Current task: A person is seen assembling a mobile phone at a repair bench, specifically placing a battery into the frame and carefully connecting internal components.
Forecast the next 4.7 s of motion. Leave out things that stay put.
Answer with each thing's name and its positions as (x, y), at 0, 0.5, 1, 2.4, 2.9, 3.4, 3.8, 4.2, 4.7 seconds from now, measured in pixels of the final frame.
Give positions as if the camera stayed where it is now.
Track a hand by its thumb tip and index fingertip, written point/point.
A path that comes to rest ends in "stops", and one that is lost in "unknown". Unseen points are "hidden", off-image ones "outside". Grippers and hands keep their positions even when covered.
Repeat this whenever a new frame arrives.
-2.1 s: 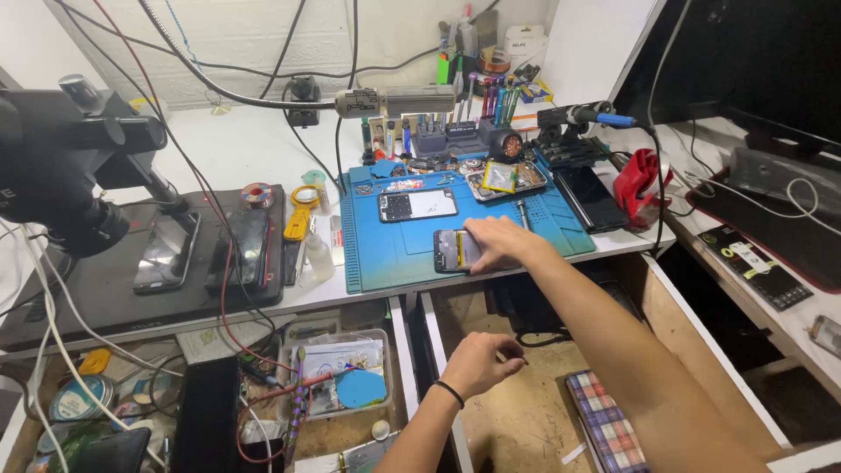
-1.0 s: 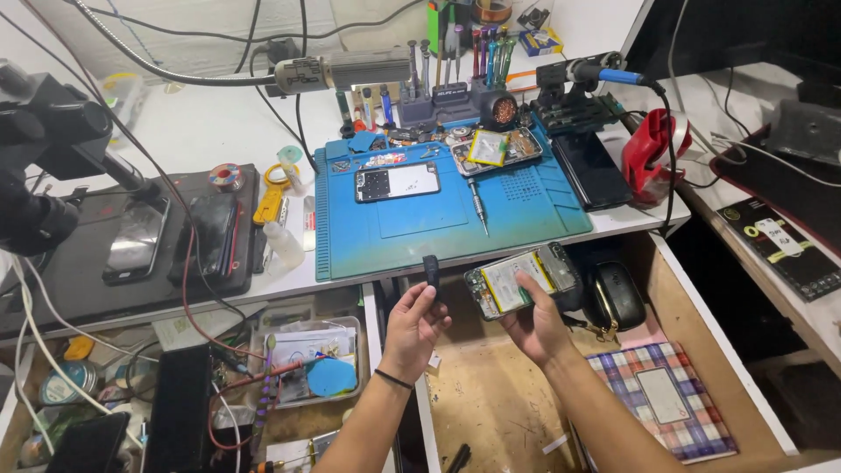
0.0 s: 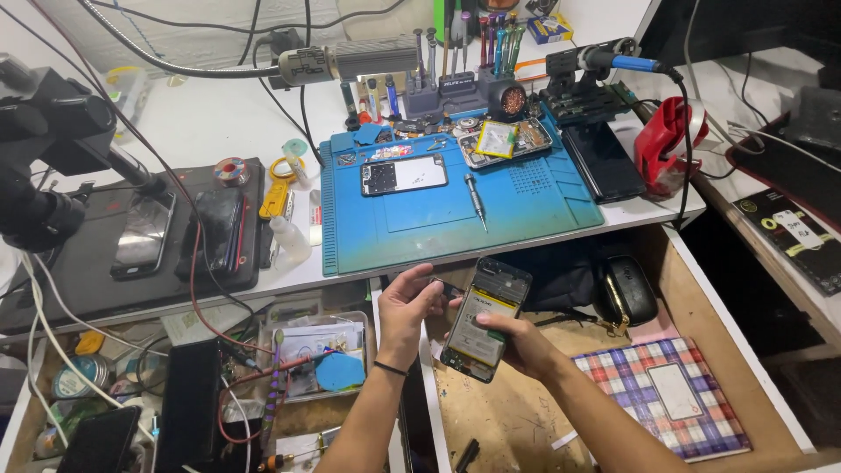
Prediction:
opened phone with exposed battery: (486, 319) (515, 288) (528, 281) (524, 284) (525, 284) (526, 284) (527, 283) (525, 284) (520, 285)
small black phone speaker module: (447, 289) (414, 273) (462, 289) (474, 306) (475, 308) (478, 306) (478, 301) (477, 306) (477, 312)
left hand: (440, 285)/(432, 265) (418, 274)/(415, 266) (473, 301)/(468, 285) (471, 300)/(467, 282) (473, 303)/(470, 285) (478, 302)/(466, 281) (478, 304)/(460, 269) (482, 308)/(478, 285) (483, 311)/(480, 301)
right hand: (475, 321)/(454, 302) (510, 284)/(496, 261) (522, 277)/(515, 252) (521, 280)/(511, 257) (520, 280)/(511, 257) (521, 280)/(512, 257) (524, 280)/(516, 256) (522, 282)/(511, 257) (520, 283)/(506, 258)

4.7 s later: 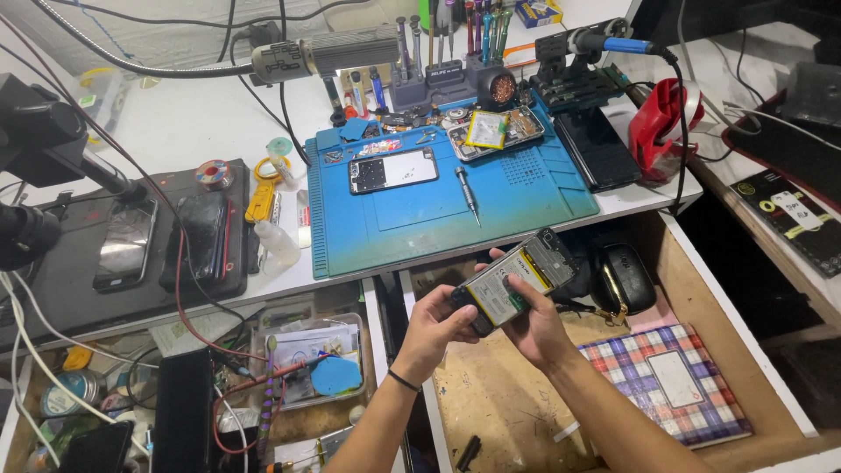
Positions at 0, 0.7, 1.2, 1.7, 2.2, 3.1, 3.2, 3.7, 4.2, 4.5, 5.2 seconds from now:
opened phone with exposed battery: (514, 281) (513, 280) (513, 281) (512, 282) (514, 282) (523, 278) (521, 280) (507, 288) (531, 280) (527, 281) (533, 293)
small black phone speaker module: (470, 310) (470, 308) (468, 306) (468, 307) (469, 305) (481, 299) (480, 300) (477, 306) (485, 312) (491, 318) hidden
left hand: (476, 310)/(473, 299) (486, 316)/(478, 291) (490, 321)/(477, 287) (476, 308)/(477, 290) (482, 311)/(479, 289) (492, 315)/(500, 312) (503, 328)/(504, 303) (502, 331)/(502, 316) (501, 335)/(480, 272) (508, 343)/(491, 289) (516, 345)/(518, 335)
right hand: (514, 278)/(499, 253) (511, 278)/(497, 252) (510, 279)/(499, 253) (510, 280)/(498, 254) (511, 277)/(501, 252) (523, 267)/(511, 247) (522, 269)/(508, 252) (513, 276)/(492, 262) (526, 277)/(515, 247) (528, 275)/(513, 255) (531, 263)/(512, 275)

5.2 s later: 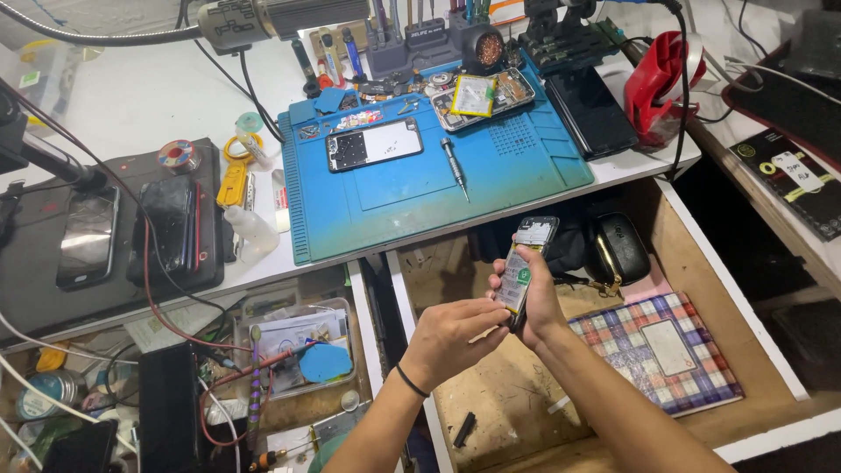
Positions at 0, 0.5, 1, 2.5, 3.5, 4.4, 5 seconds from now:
opened phone with exposed battery: (524, 272) (523, 276) (513, 273) (506, 276) (449, 306) (468, 324) (473, 317)
small black phone speaker module: hidden hidden hidden (436, 271) (380, 274) (455, 268) (458, 264)
left hand: (507, 327)/(509, 318) (494, 313)/(506, 310) (442, 276)/(443, 263) (441, 281)/(439, 281) (411, 265)/(410, 282) (434, 284)/(440, 272) (444, 291)/(452, 272)
right hand: (521, 241)/(502, 254) (521, 250)/(507, 245) (521, 247)/(495, 237) (506, 270)/(486, 231) (516, 260)/(432, 271) (466, 259)/(432, 287) (478, 250)/(440, 296)

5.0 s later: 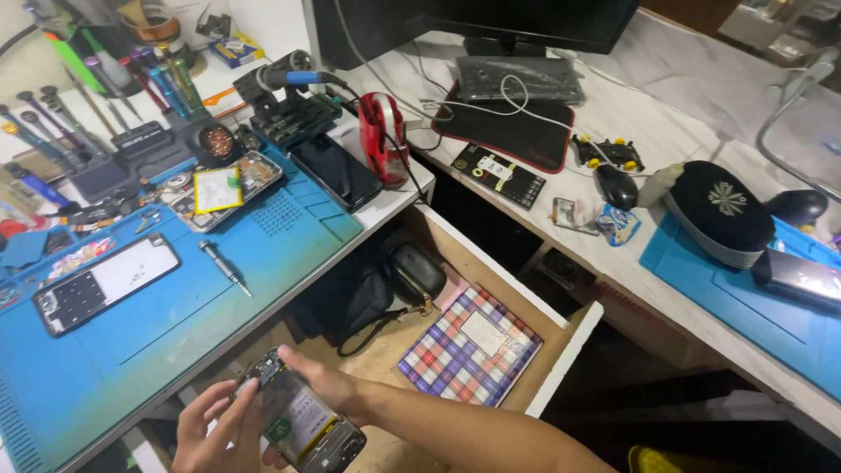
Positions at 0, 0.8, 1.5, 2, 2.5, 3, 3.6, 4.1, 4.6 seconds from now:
opened phone with exposed battery: (300, 417) (301, 421) (293, 433) (279, 448) (287, 446) (287, 446) (291, 439) stops
small black phone speaker module: (259, 372) (254, 379) (248, 388) (242, 401) (232, 406) (239, 401) stops
left hand: (255, 408)/(254, 384) (247, 412)/(244, 388) (245, 414)/(224, 395) (252, 420)/(225, 394) (231, 427)/(220, 424) (234, 425)/(225, 424) (238, 423)/(232, 418) (238, 425)/(232, 422) (241, 422)/(236, 413)
right hand: (277, 346)/(253, 417) (271, 356)/(257, 414) (263, 377)/(247, 428) (260, 389)/(228, 432) (262, 389)/(232, 447) (269, 381)/(231, 449) (267, 380)/(235, 434) (268, 378)/(236, 445) (269, 374)/(243, 451)

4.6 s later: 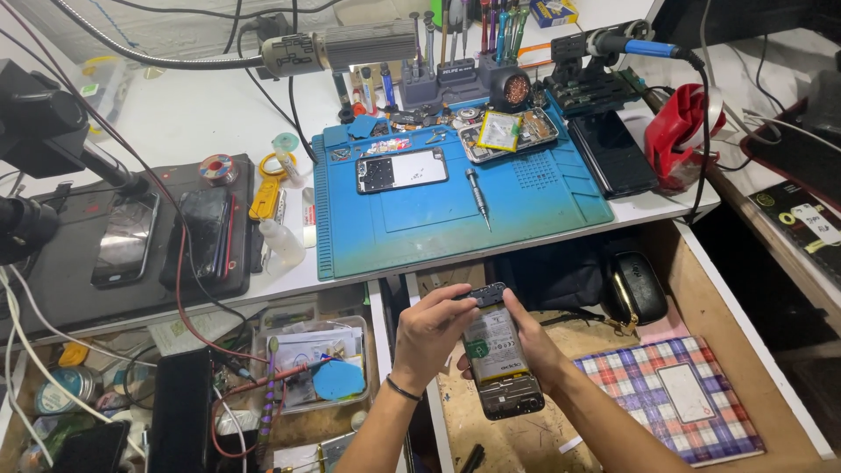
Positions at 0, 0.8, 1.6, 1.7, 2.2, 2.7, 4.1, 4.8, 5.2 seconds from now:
small black phone speaker module: (484, 296) (499, 305) (491, 309) (491, 310) (493, 314) (508, 328) (477, 297) stops
left hand: (474, 313)/(474, 304) (490, 322)/(484, 315) (459, 297)/(471, 300) (469, 305)/(477, 308) (472, 313)/(477, 310) (482, 327)/(491, 318) (455, 296)/(461, 291) stops
right hand: (506, 291)/(458, 335) (490, 303)/(478, 322) (483, 304)/(492, 328) (479, 305)/(487, 330) (479, 314)/(489, 339) (504, 332)/(490, 334) (497, 310)/(488, 281) (501, 308)/(492, 280) (500, 304)/(491, 280)

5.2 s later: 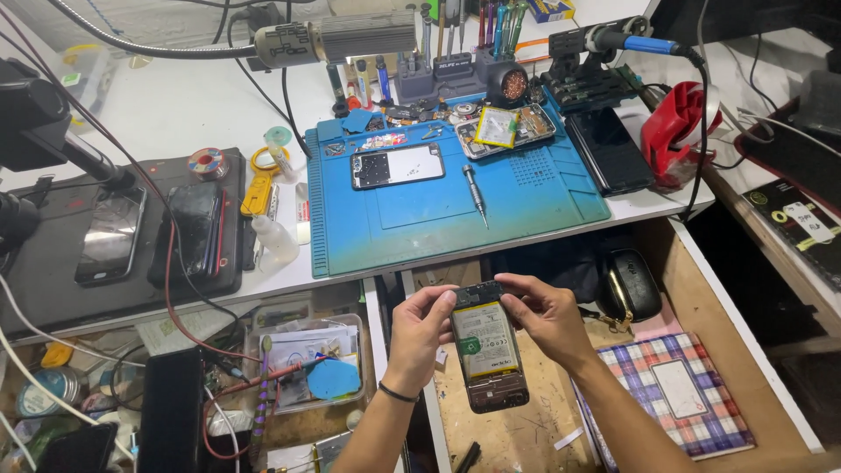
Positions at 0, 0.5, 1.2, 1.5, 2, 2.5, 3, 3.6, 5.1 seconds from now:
opened phone with exposed battery: (488, 347) (484, 349) (485, 345) (482, 344) (480, 343) (481, 351) (486, 352) (490, 355) (479, 378)
small black phone speaker module: (477, 293) (475, 294) (482, 298) (480, 302) (479, 307) (478, 308) (478, 308) (471, 314) (451, 329)
left hand: (455, 295)/(461, 288) (451, 293)/(458, 287) (456, 296)/(465, 294) (459, 300)/(468, 296) (466, 304)/(470, 300) (463, 304)/(469, 304) (467, 306)/(472, 303) (473, 310)/(476, 308) (463, 331)/(464, 320)
right hand: (502, 303)/(493, 278) (498, 304)/(488, 280) (503, 298)/(488, 277) (496, 299)/(480, 309) (489, 309)/(474, 309) (486, 307)/(473, 316) (486, 308)/(475, 318) (479, 313)/(474, 325) (469, 329)/(467, 353)

